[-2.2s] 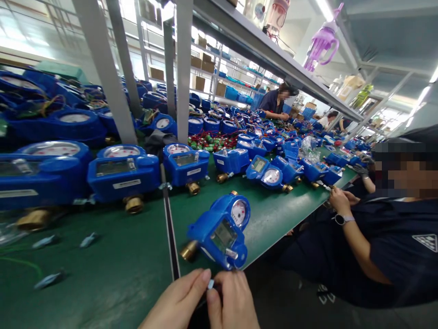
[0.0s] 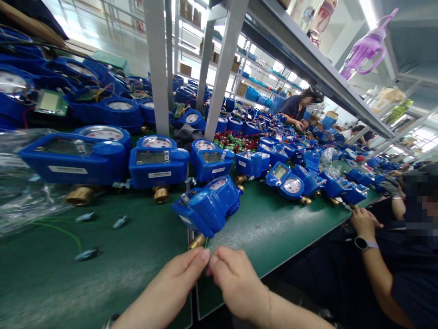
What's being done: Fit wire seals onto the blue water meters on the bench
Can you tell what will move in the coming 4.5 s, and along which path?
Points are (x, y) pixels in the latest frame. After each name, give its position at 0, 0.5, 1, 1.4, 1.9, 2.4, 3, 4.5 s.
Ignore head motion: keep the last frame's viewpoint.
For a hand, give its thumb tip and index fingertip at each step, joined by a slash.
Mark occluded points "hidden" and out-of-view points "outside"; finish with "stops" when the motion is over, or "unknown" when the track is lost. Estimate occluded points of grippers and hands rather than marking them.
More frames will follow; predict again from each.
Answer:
blue water meter: (207, 208) (207, 208) (207, 208) (207, 208) (207, 208) (207, 206) (219, 213) (217, 211)
light blue seal with green wire: (208, 265) (209, 257) (210, 250) (209, 246) (211, 242) (220, 247) (232, 253) (228, 248)
left hand: (213, 247)/(214, 271) (215, 244)/(218, 256) (214, 240)/(218, 247) (216, 238)/(217, 246) (214, 236)/(213, 255) (181, 210)/(187, 204) (197, 225)/(197, 211) (232, 241)/(230, 256)
right hand: (215, 259)/(213, 273) (214, 265)/(212, 261) (215, 258)/(211, 248) (213, 255)/(212, 257) (214, 240)/(212, 256) (209, 248)/(225, 214) (245, 251)/(244, 223) (230, 259)/(225, 246)

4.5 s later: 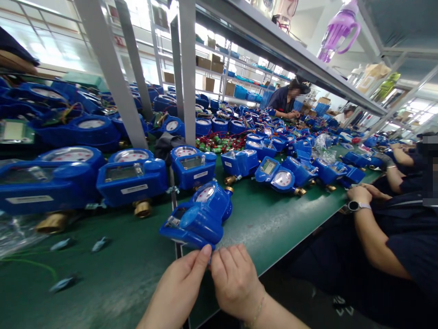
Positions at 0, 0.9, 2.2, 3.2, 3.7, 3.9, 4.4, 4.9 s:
blue water meter: (198, 218) (198, 218) (248, 230) (254, 218) stops
light blue seal with green wire: (62, 284) (62, 284) (62, 284) (197, 293) (231, 311) (244, 299) (284, 299) (279, 272)
left hand: (215, 251)/(217, 265) (211, 256)/(211, 283) (47, 288)/(84, 257) (155, 289)/(174, 272) unknown
right hand: (217, 269)/(210, 256) (221, 271)/(213, 278) (271, 241)/(278, 222) (208, 296)/(201, 265) (243, 311)/(231, 310) (261, 307)/(246, 296) (296, 299)/(280, 283) unknown

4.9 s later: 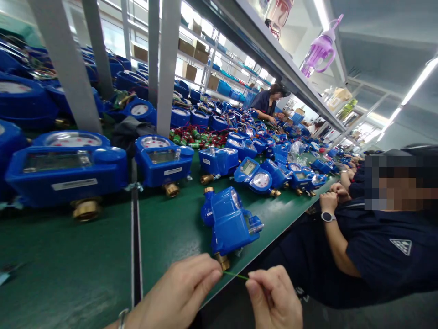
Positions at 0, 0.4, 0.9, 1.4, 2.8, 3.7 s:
light blue seal with green wire: (252, 279) (279, 255) (287, 258) (280, 261) (243, 266) (236, 273)
left hand: (221, 270)/(220, 287) (206, 238)/(212, 243) (209, 240)/(215, 248) (210, 244)/(218, 240) unknown

